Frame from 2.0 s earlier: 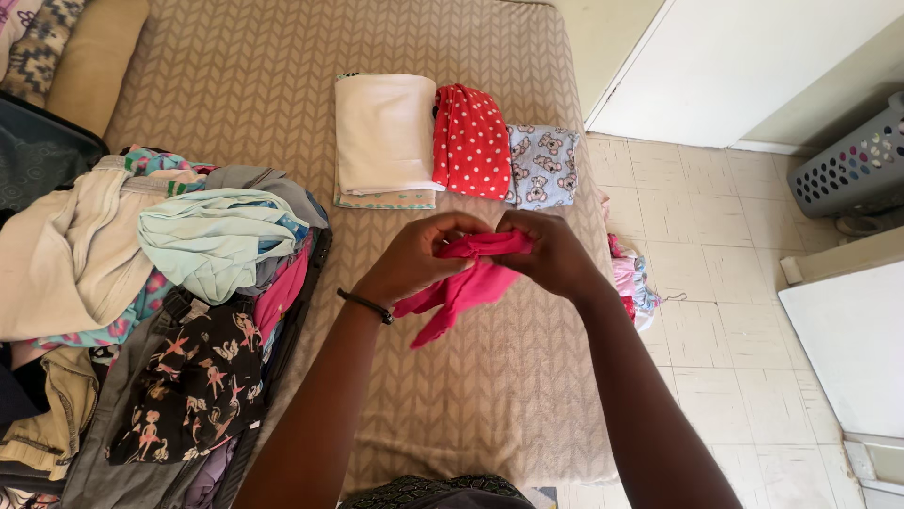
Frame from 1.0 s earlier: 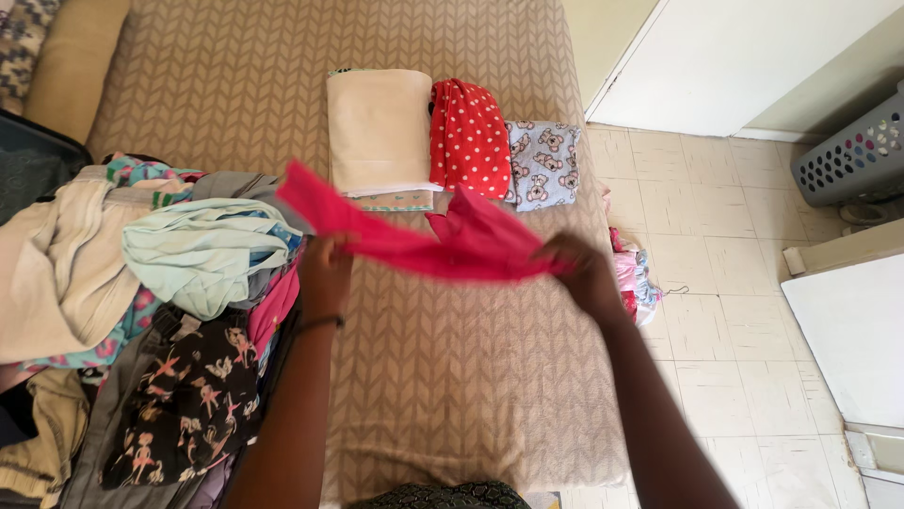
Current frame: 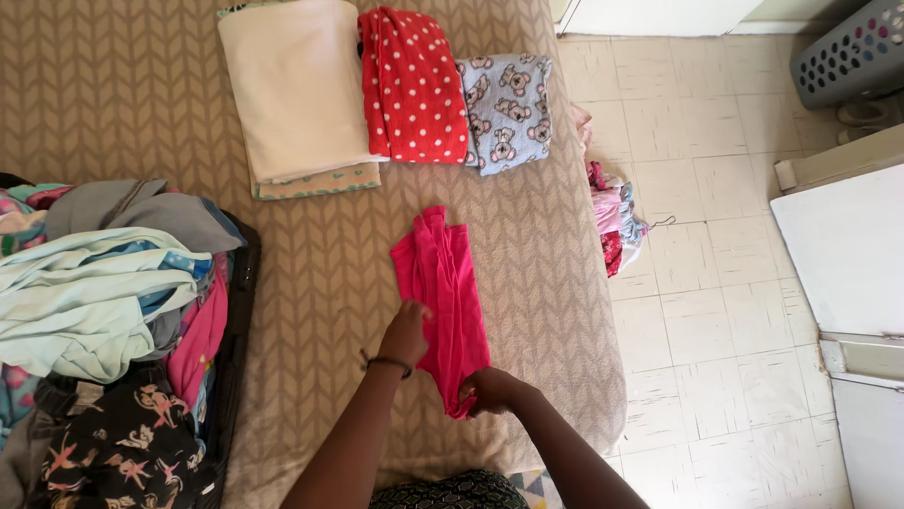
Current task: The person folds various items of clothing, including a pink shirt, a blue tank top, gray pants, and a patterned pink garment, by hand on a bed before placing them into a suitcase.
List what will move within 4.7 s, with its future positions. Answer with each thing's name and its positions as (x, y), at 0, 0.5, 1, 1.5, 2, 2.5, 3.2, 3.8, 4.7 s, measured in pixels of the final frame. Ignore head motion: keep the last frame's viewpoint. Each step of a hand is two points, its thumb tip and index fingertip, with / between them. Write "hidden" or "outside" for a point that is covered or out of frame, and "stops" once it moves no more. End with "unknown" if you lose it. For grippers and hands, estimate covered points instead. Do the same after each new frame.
bright pink shirt: (446, 304) (455, 328) (456, 315) (452, 311) (372, 269) (378, 276) (288, 135) (214, 140) (214, 140)
light blue tank top: (88, 300) (88, 300) (88, 300) (88, 300) (88, 300) (88, 300) (88, 300) (88, 300) (139, 300)
left hand: (414, 335)/(427, 318) (456, 442)/(452, 397) (428, 327)/(412, 322) (441, 310)/(436, 310) (351, 275)/(347, 260) (359, 285)/(351, 267) (292, 260)/(298, 253) (248, 261)/(268, 252) (192, 338)/(161, 314)
right hand: (469, 422)/(459, 400) (474, 363)/(467, 339) (482, 294)/(490, 273) (455, 302)/(455, 296) (380, 267)/(376, 244) (387, 276)/(385, 254) (306, 141)/(298, 107) (277, 122)/(280, 136) (226, 283)/(224, 260)

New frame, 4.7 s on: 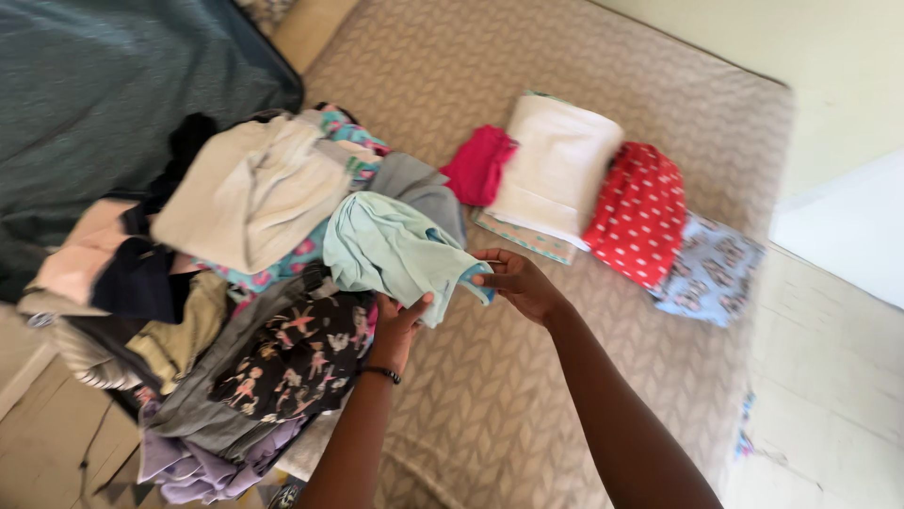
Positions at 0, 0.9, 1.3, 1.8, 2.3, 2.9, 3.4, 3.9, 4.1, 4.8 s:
light blue tank top: (398, 254) (578, 445) (575, 435) (577, 415) (600, 444) (669, 417) (660, 403) (566, 369) (551, 388) (532, 419)
left hand: (426, 301)/(402, 271) (543, 410)/(528, 377) (510, 357)/(508, 355) (562, 319)/(559, 309) (552, 292)/(547, 278) (575, 307)/(579, 260) (616, 282)/(616, 234) (490, 378)/(494, 372) (476, 427)/(479, 418) (440, 475)/(451, 470)
right hand: (478, 278)/(474, 260) (619, 392)/(609, 398) (668, 449)/(652, 414) (646, 436)/(637, 427) (732, 425)/(719, 407) (794, 423)/(783, 404) (826, 389)/(832, 365) (612, 444)/(605, 436) (592, 481)/(586, 466) outside

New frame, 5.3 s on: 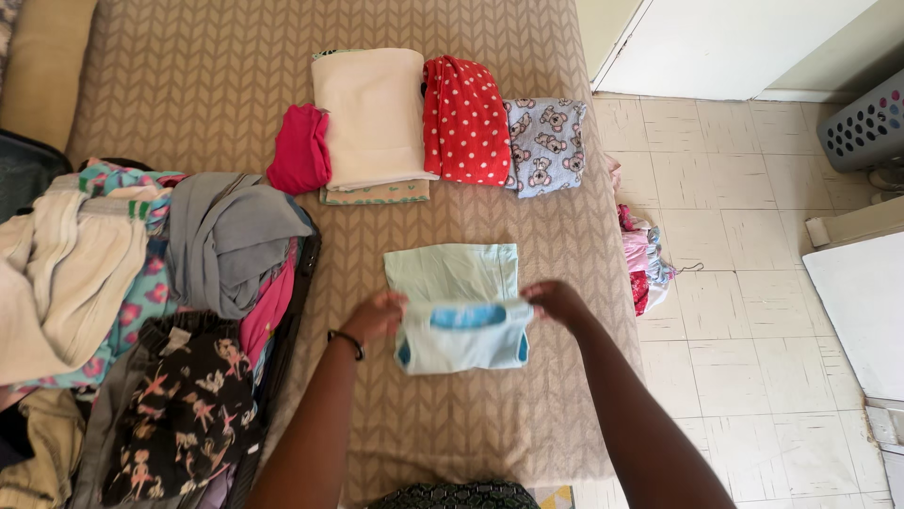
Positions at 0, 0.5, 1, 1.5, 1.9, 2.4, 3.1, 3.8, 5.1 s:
light blue tank top: (459, 311) (452, 296) (446, 283) (402, 289) (394, 271) (290, 85) (288, 138) stops
black ballerina-print garment: (184, 410) (184, 410) (184, 410) (184, 410) (184, 410) (184, 410) (212, 395) (356, 326) (681, 272)
left hand: (402, 308)/(407, 300) (406, 293)/(404, 291) (391, 314)/(389, 315) (360, 316)/(361, 316) (337, 293)/(343, 294) (308, 266)/(315, 264) (212, 367)/(161, 343) (231, 308)/(260, 295) (570, 275)/(560, 268)
right hand: (530, 298)/(524, 295) (509, 302)/(520, 291) (476, 297)/(482, 275) (428, 321)/(452, 304) (406, 287)/(409, 272) (314, 120)/(311, 108) (311, 288)/(308, 286) (406, 311)/(382, 301) (725, 278)/(716, 274)

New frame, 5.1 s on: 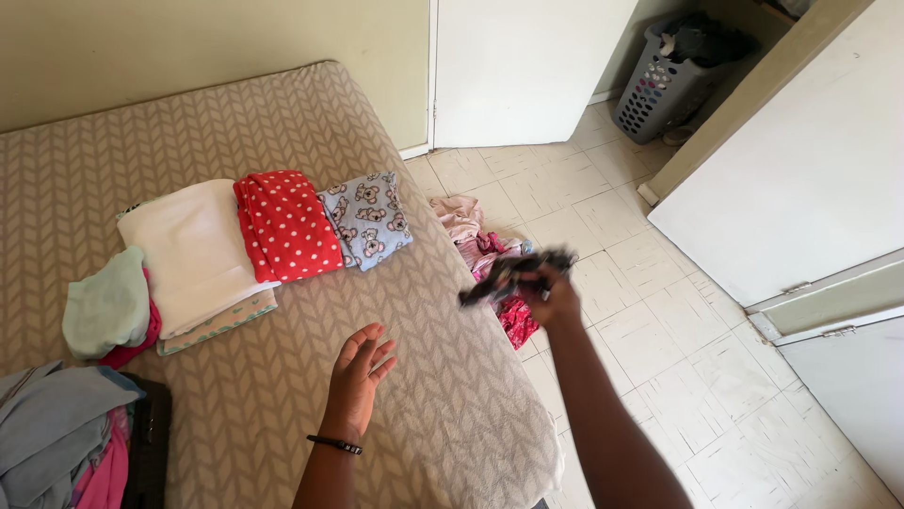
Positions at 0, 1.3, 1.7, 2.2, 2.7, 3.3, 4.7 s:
left hand: (371, 335)/(378, 327) (153, 488)/(176, 460) outside outside outside outside outside
right hand: (546, 268)/(542, 267) (262, 365)/(255, 367) (147, 477)/(142, 480) outside outside outside (377, 376)/(379, 351)

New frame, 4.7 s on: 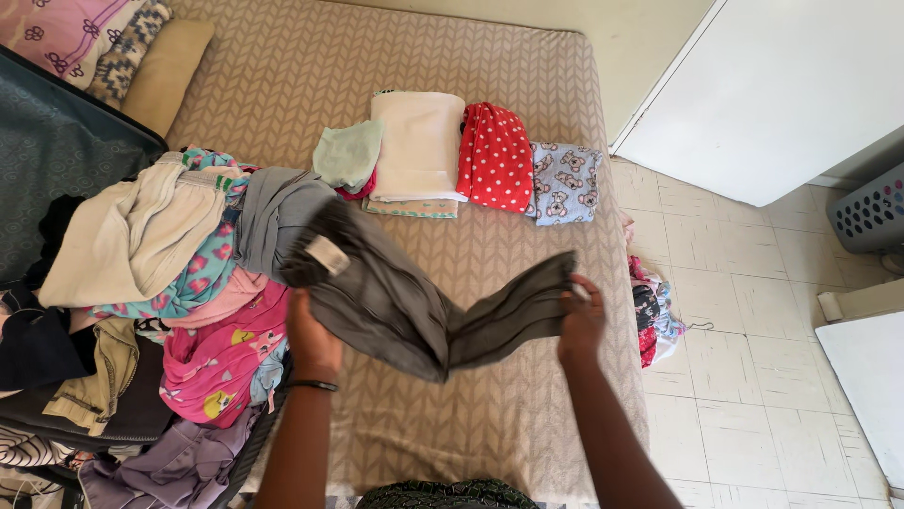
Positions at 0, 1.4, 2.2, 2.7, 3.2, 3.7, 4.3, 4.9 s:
gray pants: (431, 325) (469, 323) (471, 296) (471, 295) (479, 301) (474, 287) (487, 299) (488, 305)
left hand: (300, 289)/(312, 273) (374, 324)/(375, 304) (361, 271)/(361, 267) (391, 322)/(390, 316) (383, 339)/(380, 328) (378, 310)/(359, 303) (368, 297)/(349, 297) (381, 321)/(357, 306)
right hand: (559, 294)/(570, 276) (634, 315)/(643, 311) (619, 260)/(617, 259) (572, 334)/(575, 326) (623, 367)/(619, 360) (583, 266)/(592, 256) (620, 294)/(620, 294) (614, 291)/(632, 312)

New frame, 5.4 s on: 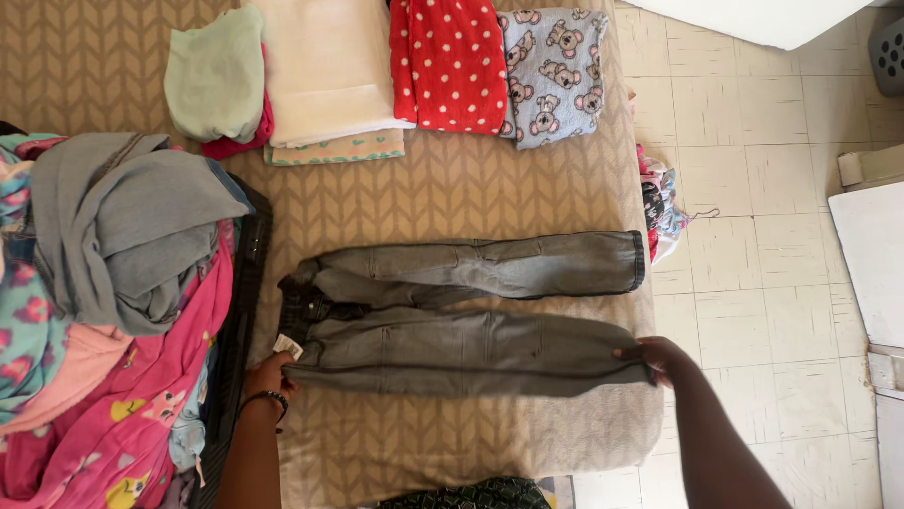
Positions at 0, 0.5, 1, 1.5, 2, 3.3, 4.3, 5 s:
gray pants: (459, 318) (458, 253) (461, 240) (459, 249) (467, 254) (370, 252) (398, 256) (444, 251)
left hand: (290, 355)/(289, 358) (282, 250)/(272, 267) (426, 246)/(426, 218) (424, 264)/(412, 232) (442, 283)/(463, 241) (291, 290)/(302, 290) (358, 241)/(308, 249) (390, 232)/(359, 235)
right hand: (615, 350)/(627, 345) (676, 240)/(668, 242) (453, 257)/(444, 223) (555, 260)/(580, 228) (629, 239)/(647, 245) (351, 303)/(344, 284) (482, 252)/(485, 248) (619, 244)/(608, 235)

